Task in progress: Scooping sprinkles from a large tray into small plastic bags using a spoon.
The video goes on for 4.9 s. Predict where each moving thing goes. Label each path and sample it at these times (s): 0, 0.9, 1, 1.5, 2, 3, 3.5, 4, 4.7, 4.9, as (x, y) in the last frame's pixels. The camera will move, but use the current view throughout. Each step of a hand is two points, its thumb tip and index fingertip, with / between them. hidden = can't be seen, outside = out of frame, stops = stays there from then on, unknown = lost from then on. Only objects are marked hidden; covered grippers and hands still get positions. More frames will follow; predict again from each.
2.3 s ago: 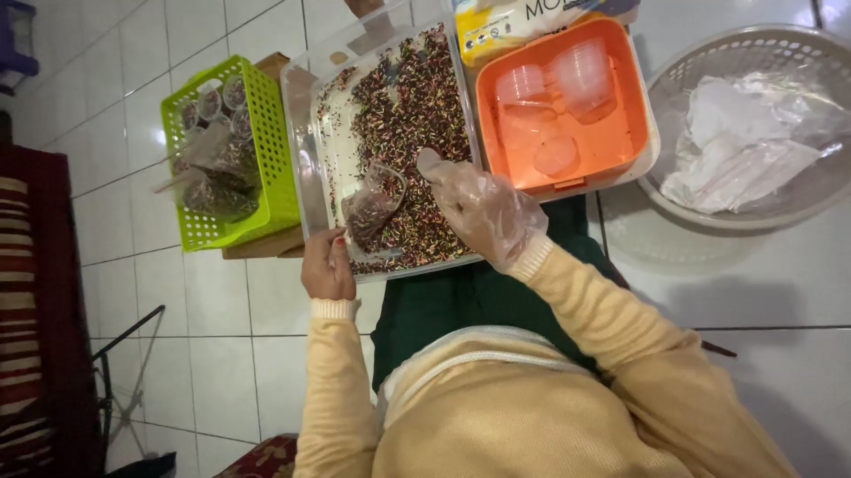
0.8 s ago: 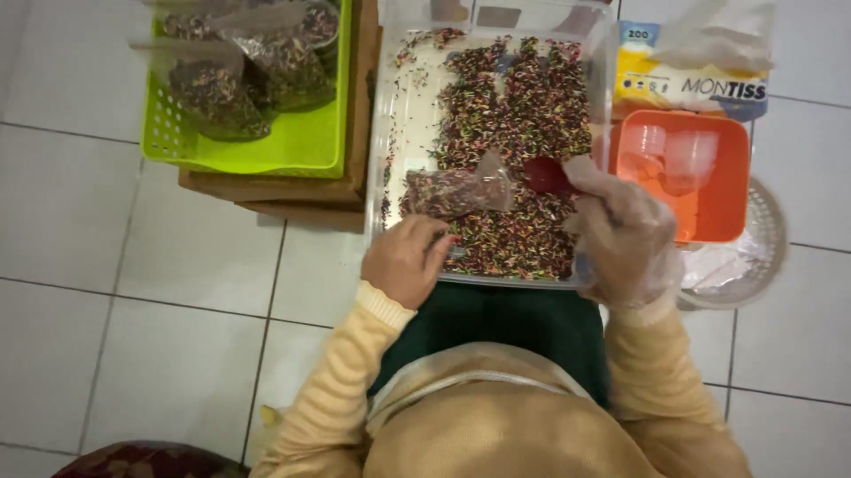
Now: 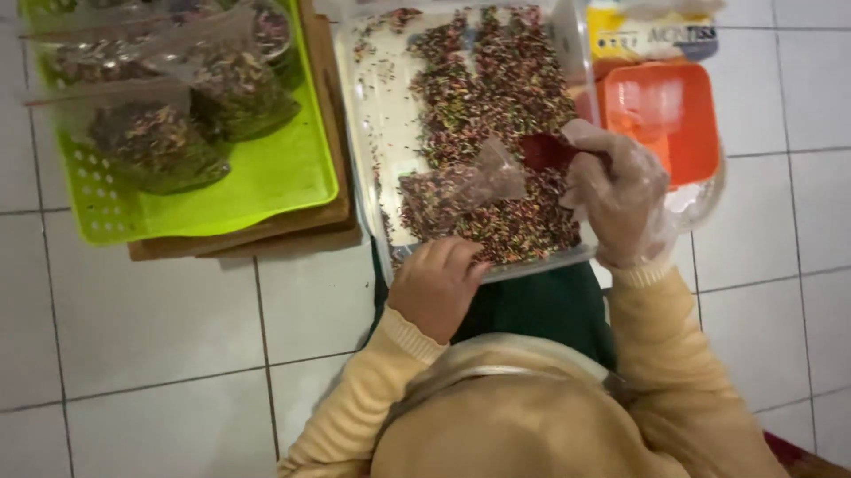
small clear plastic bag of sprinkles: (459, 190) (474, 181) (469, 181) (460, 178) stops
dark red plastic spoon: (548, 151) (584, 139) (599, 134) (589, 147) (583, 150) (585, 154) (562, 157) (573, 156) (579, 153) (566, 161)
left hand: (488, 266)/(478, 249) (464, 226)/(448, 154) (457, 224)/(443, 152) (446, 219)/(437, 163) (448, 216)/(441, 166) (448, 213)/(437, 164) stops
right hand: (572, 154)/(571, 139) (616, 146)/(607, 142) (628, 149)/(623, 137) (636, 155)/(627, 143) (621, 163)/(606, 150) (622, 168)/(616, 153) (596, 167)/(583, 158) (607, 172)/(601, 159) (614, 170)/(605, 159) (603, 170)/(589, 162)

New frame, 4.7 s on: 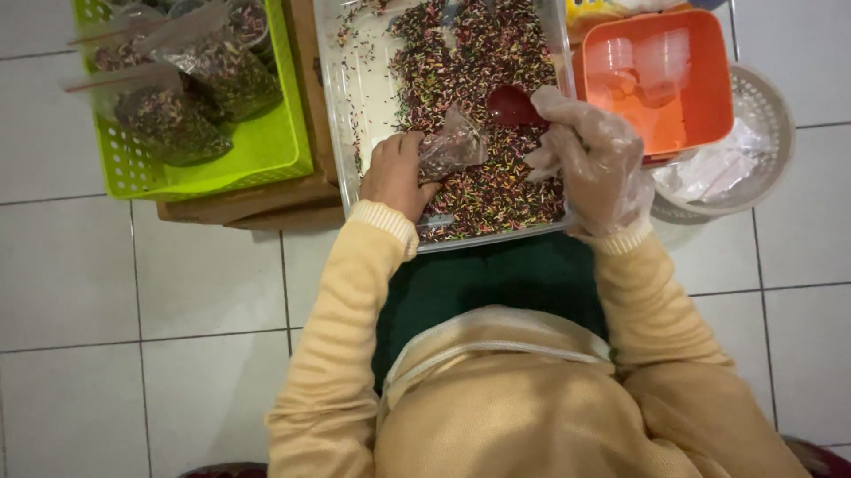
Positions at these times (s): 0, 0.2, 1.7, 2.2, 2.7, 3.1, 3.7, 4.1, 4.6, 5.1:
dark red plastic spoon: (515, 108) (511, 119) (510, 119) (509, 105) (515, 114) (525, 133) (528, 144) (539, 154) (527, 142) (541, 145)
left hand: (435, 189)/(420, 137) (433, 189)/(418, 139) (433, 190)/(417, 138) (433, 189)/(418, 138) (445, 189)/(416, 133) (432, 194)/(402, 146) (419, 191)/(401, 161) stops
right hand: (555, 123)/(542, 112) (552, 126)/(536, 118) (546, 124)/(526, 119) (550, 124)/(539, 117) (568, 118)/(548, 116) (570, 151)/(547, 137) (572, 152)/(545, 145) (586, 161)/(568, 150) (564, 150)/(538, 147) (586, 153)/(560, 156)

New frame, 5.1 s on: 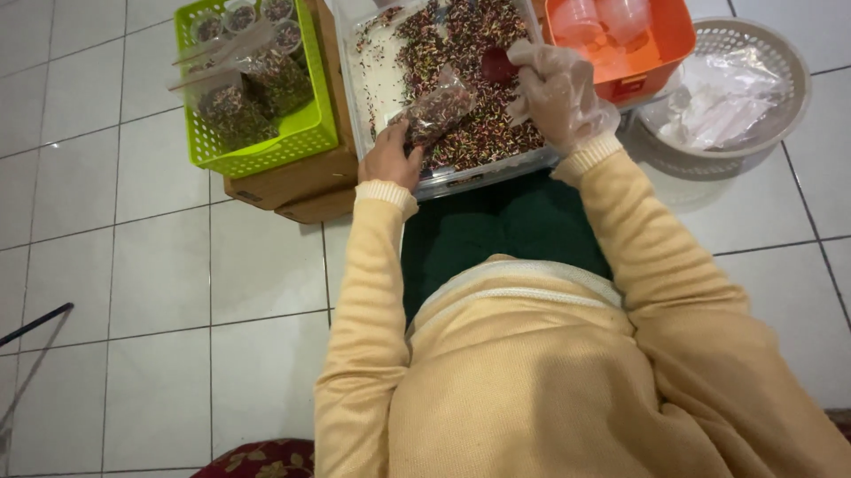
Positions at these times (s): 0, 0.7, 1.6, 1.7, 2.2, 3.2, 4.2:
small clear plastic bag of sprinkles: (436, 110) (443, 112) (422, 104) (420, 102) (441, 140) (448, 142) (451, 132)
dark red plastic spoon: (499, 65) hidden hidden (468, 27) (468, 27) (476, 56) hidden
left hand: (420, 146)/(404, 122) (429, 158)/(406, 104) (442, 154)/(412, 96) (443, 157)/(420, 92) (444, 164)/(427, 111) (440, 164)/(425, 124) (440, 163)/(423, 111)
right hand: (531, 57)/(511, 65) (515, 76)/(486, 72) (416, 45)/(432, 64) (415, 47)/(421, 58) (459, 67)/(451, 65) (495, 98)/(489, 73) unknown

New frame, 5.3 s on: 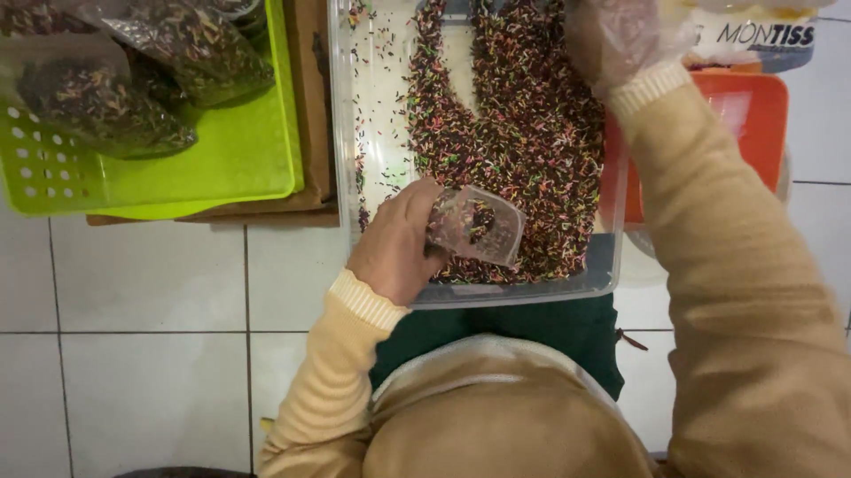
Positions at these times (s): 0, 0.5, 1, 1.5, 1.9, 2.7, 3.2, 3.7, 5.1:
small clear plastic bag of sprinkles: (472, 224) (474, 220) (473, 225) (473, 222) (468, 216) (464, 213) (458, 189) (469, 173) (456, 160)
dark red plastic spoon: hidden (542, 168) (532, 22) (487, 146) (552, 175) (559, 180) (562, 205) (564, 226) (576, 204)
left hand: (445, 258)/(442, 191) (445, 253)/(442, 182) (445, 256)/(442, 186) (445, 254)/(443, 184) (446, 247)/(441, 184) (443, 247)/(440, 184) (447, 238)/(431, 174) (454, 227)/(431, 164) (427, 203)/(409, 155)
right hand: (594, 3)/outside (601, 117)/(566, 111) (544, 20)/(515, 12) (513, 106)/(487, 82) (666, 182)/(626, 133) (636, 159)/(610, 149) (601, 233)/(612, 240) (593, 260)/(589, 240) (609, 220)/(603, 220)

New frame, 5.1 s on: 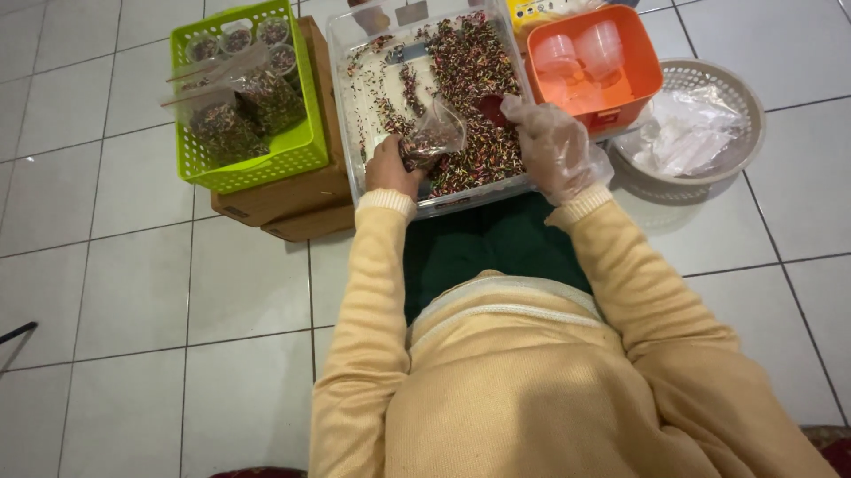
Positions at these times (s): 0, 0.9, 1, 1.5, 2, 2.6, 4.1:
dark red plastic spoon: (496, 110) (496, 107) (483, 103) (489, 108) (485, 103) (485, 98) (474, 107)
right hand: (519, 110)/(517, 113) (536, 107)/(512, 103) (527, 108)/(507, 102) (520, 105)/(505, 106) (522, 99)/(517, 116) (530, 106)/(522, 115) (532, 117)/(505, 114)

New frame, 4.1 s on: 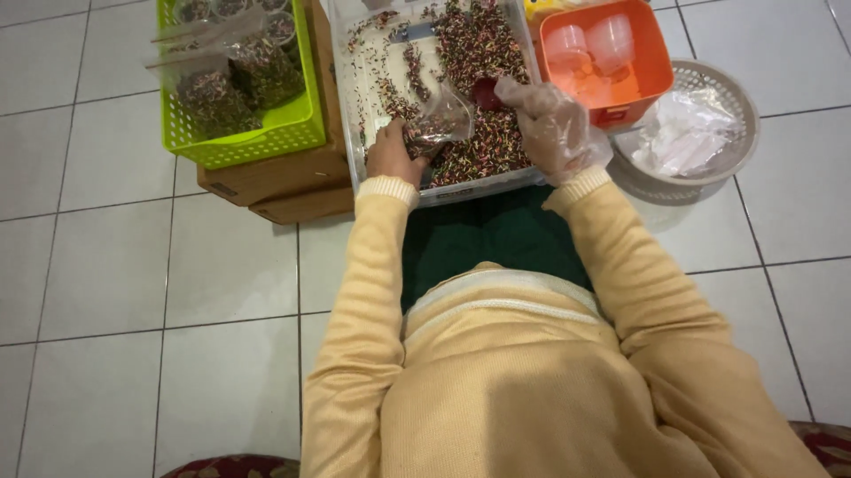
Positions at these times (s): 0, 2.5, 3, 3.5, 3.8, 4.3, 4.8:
dark red plastic spoon: (488, 94) (494, 85) (467, 77) (490, 82) (491, 84) (495, 84) (492, 107)
right hand: (547, 109)/(520, 103) (539, 85)/(519, 85) (493, 74)/(503, 94) (535, 89)/(513, 87) (533, 79)/(514, 80) (538, 90)/(519, 91) (532, 105)/(512, 100)

